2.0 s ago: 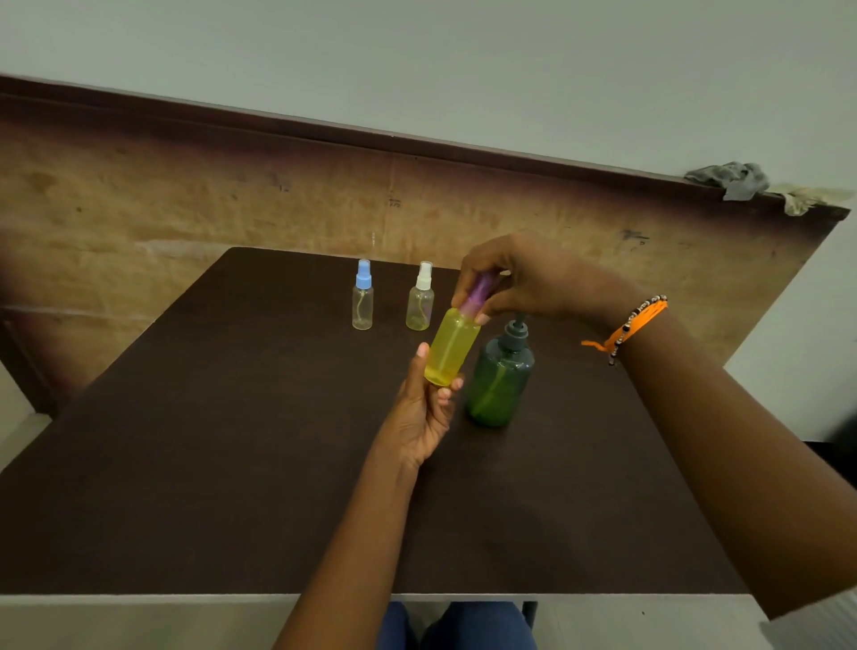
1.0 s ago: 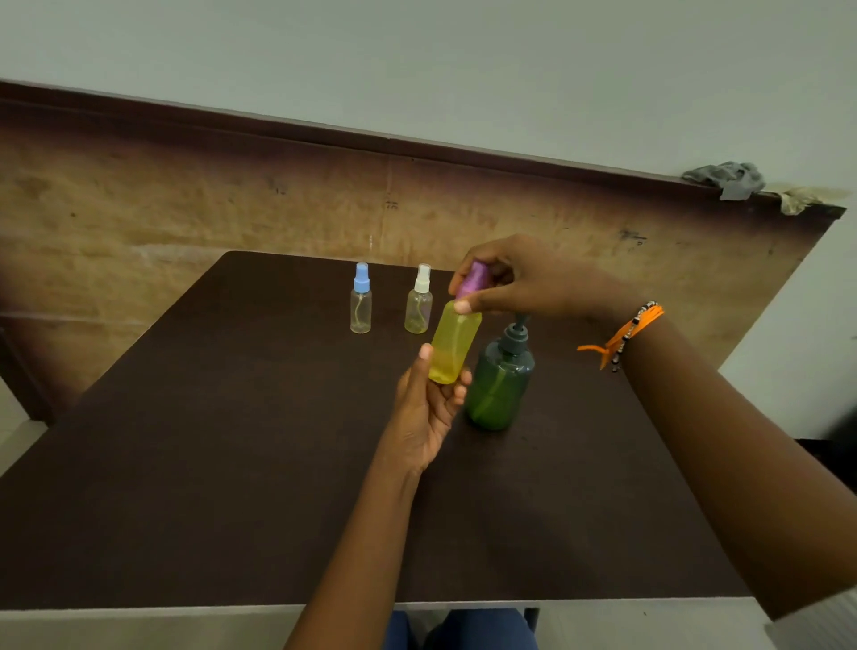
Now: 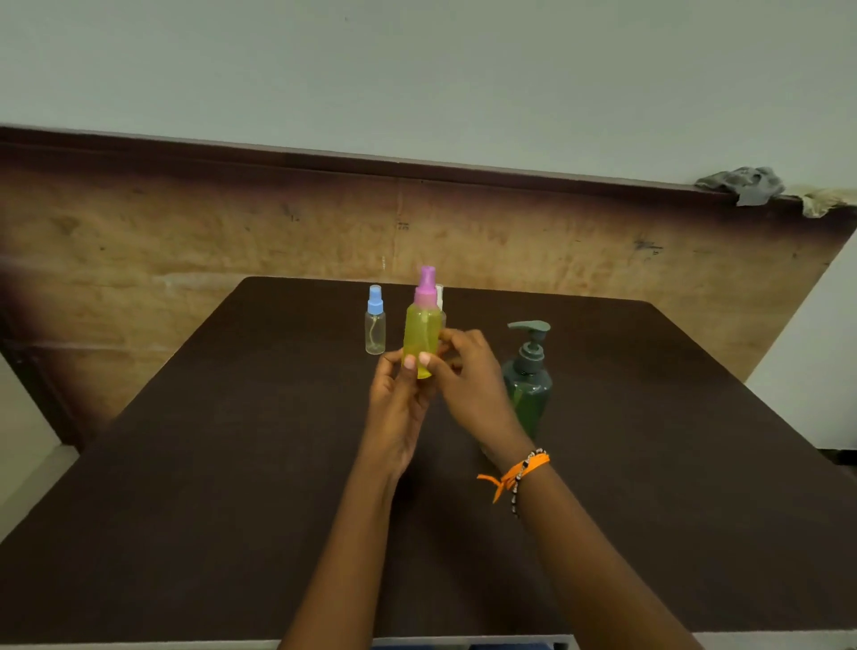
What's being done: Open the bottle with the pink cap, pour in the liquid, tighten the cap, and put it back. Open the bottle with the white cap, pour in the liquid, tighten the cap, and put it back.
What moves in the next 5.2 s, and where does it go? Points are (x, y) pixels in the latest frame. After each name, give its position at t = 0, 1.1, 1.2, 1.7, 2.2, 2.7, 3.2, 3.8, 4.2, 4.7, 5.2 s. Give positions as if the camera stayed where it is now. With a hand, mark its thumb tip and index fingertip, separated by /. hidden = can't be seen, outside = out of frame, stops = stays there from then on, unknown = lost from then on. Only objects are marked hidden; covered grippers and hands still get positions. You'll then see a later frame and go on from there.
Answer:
yellow spray bottle with pink cap: (423, 328) (487, 326) stops
clear bottle with purple label: (431, 330) (431, 330) (431, 330) (431, 330) (424, 330) (460, 347) (519, 385) (507, 396) (499, 395) (492, 396) (494, 405)
white spray cap with tube: (439, 296) (439, 296) (439, 296) (439, 296) (442, 295) (514, 305) (570, 316) (572, 355) (559, 381) (558, 379) (591, 346)
left hand: (425, 355)/(425, 350) (403, 337)/(418, 337) (405, 337)/(419, 336) (402, 335)/(416, 335) (412, 351)/(404, 324) (471, 373)/(448, 327) (513, 403)/(514, 349) (516, 428)/(500, 372) (505, 423)/(497, 365) (489, 412)/(477, 374) (468, 392)/(489, 399)
right hand: (418, 349)/(424, 328) (482, 345)/(495, 339) (484, 343)/(496, 337) (448, 344)/(470, 321) (412, 321)/(437, 314) (470, 288)/(513, 344) (519, 318)/(538, 360) (533, 372)/(539, 372) (532, 360)/(545, 379) (530, 375)/(529, 362) (574, 363)/(565, 341)

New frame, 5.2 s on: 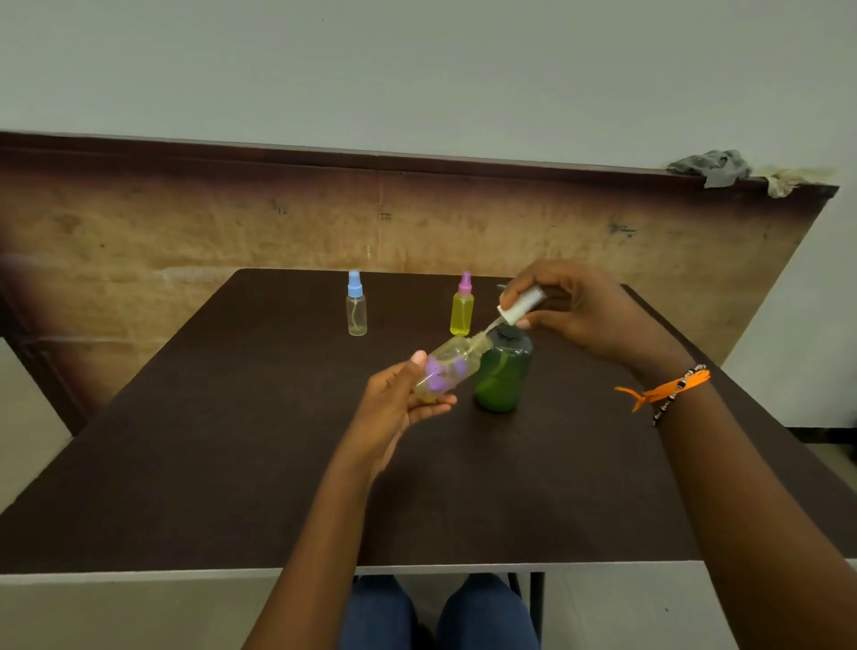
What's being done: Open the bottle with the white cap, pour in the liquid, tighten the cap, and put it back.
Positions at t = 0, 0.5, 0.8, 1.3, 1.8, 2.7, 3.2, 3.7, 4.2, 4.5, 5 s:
clear bottle with purple label: (450, 367) (440, 368) (441, 361) (445, 348) (452, 353) (449, 347) (457, 341) (454, 335) (456, 327) stops
white spray cap with tube: (521, 306) (601, 296) (561, 387) (536, 407) stops
left hand: (426, 355)/(447, 362) (434, 383)/(428, 360) (430, 375)/(432, 363) (433, 360)/(439, 348) (440, 366)/(447, 354) (441, 359)/(447, 345) (454, 358)/(451, 339) (439, 344)/(439, 331) (430, 335)/(438, 330) (436, 336)/(437, 323) (444, 339)/(442, 321)
right hand: (517, 325)/(503, 304) (591, 298)/(596, 279) (551, 379)/(560, 380) (538, 388)/(538, 395) (571, 366)/(560, 364) (494, 327)/(479, 301) (515, 323)/(505, 300) (515, 313)/(506, 315) stops

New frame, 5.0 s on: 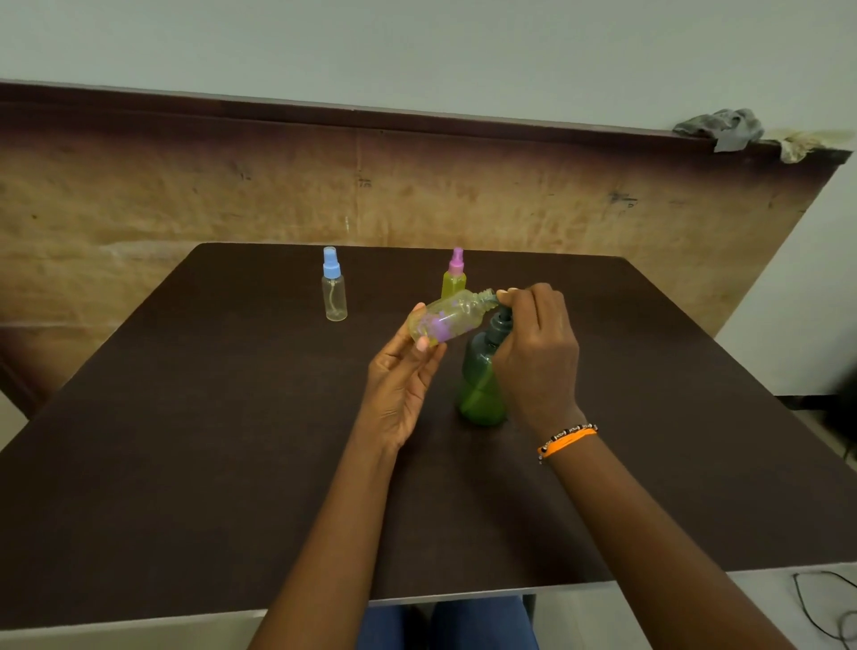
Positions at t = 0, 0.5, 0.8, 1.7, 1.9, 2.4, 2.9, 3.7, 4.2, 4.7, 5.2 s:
left hand: (437, 334)/(433, 310) (434, 334)/(428, 300) (432, 339)/(427, 302) (432, 345)/(428, 307) (437, 339)/(427, 302) (429, 340)/(428, 308) (425, 332)/(417, 307) stops
right hand: (524, 301)/(508, 300) (525, 296)/(515, 308) (524, 286)/(515, 297) (527, 296)/(515, 302) (521, 296)/(513, 309) (523, 303)/(512, 304) (518, 305)/(506, 293) (527, 307)/(510, 293) (530, 322)/(508, 292) (525, 318)/(508, 293) (526, 304)/(512, 302)

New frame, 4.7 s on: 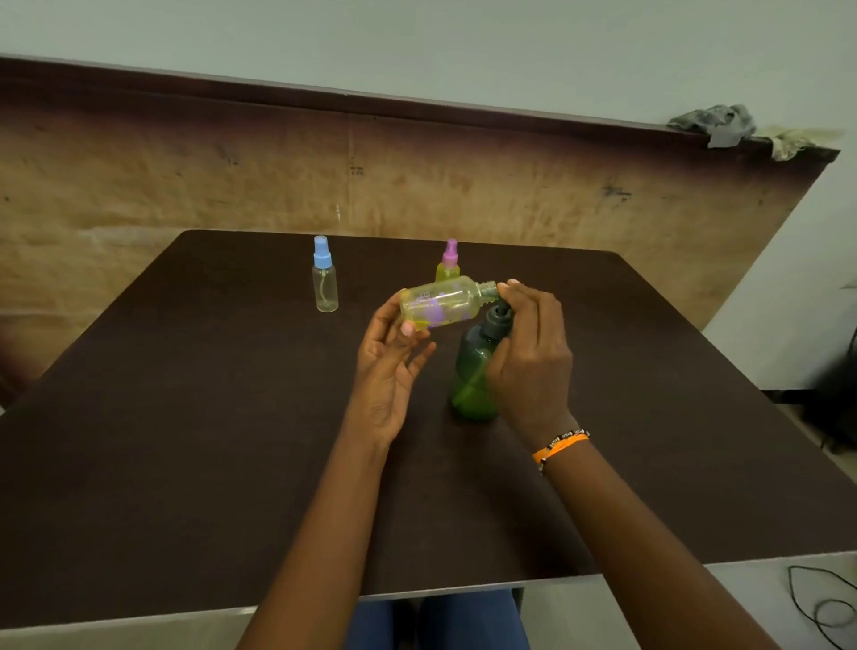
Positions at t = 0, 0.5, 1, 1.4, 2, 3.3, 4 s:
right hand: (522, 312)/(505, 286) (524, 298)/(508, 295) (525, 293)/(510, 295) (529, 285)/(513, 299) (529, 286)/(506, 291) (519, 311)/(505, 290) (519, 304)/(502, 286)

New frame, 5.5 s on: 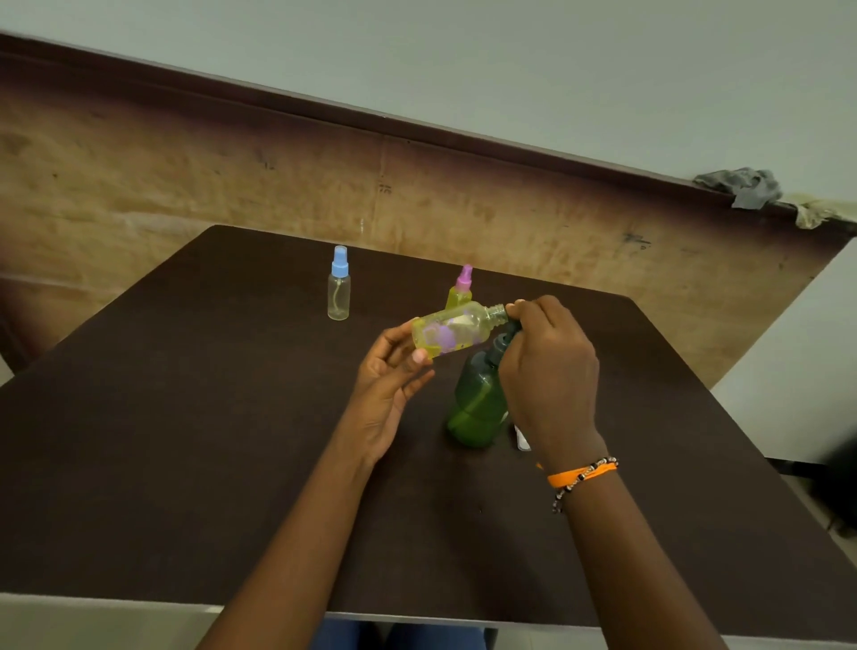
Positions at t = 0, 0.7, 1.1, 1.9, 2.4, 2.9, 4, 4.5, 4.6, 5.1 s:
left hand: (435, 356)/(422, 327) (427, 354)/(423, 327) (423, 346)/(417, 324) (420, 348)/(415, 329) (428, 346)/(417, 331) (416, 346)/(414, 330) (422, 346)/(413, 331) stops
right hand: (529, 324)/(512, 310) (537, 338)/(514, 315) (526, 339)/(510, 317) (528, 317)/(509, 319) (529, 326)/(513, 320) (529, 323)/(512, 319) (526, 345)/(507, 315) (530, 338)/(507, 316) (532, 334)/(511, 317) (532, 345)/(509, 317)

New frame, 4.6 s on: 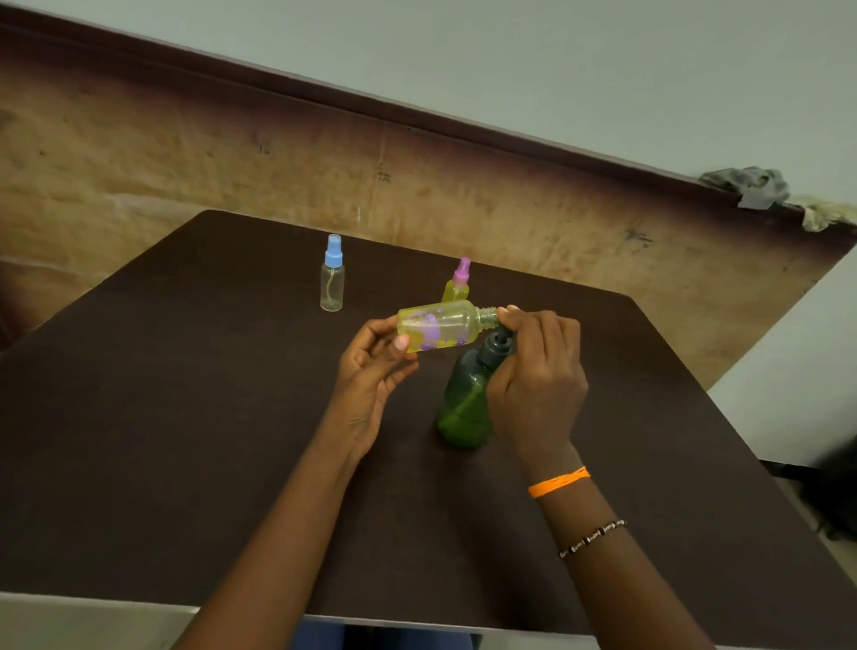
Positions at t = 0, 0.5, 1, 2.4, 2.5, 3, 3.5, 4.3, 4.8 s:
right hand: (530, 332)/(509, 314) (529, 343)/(506, 313) (519, 353)/(506, 315) (517, 350)/(500, 316) (519, 339)/(504, 316) (520, 336)/(504, 316) (525, 328)/(507, 310) (524, 320)/(508, 324) (522, 327)/(505, 323)

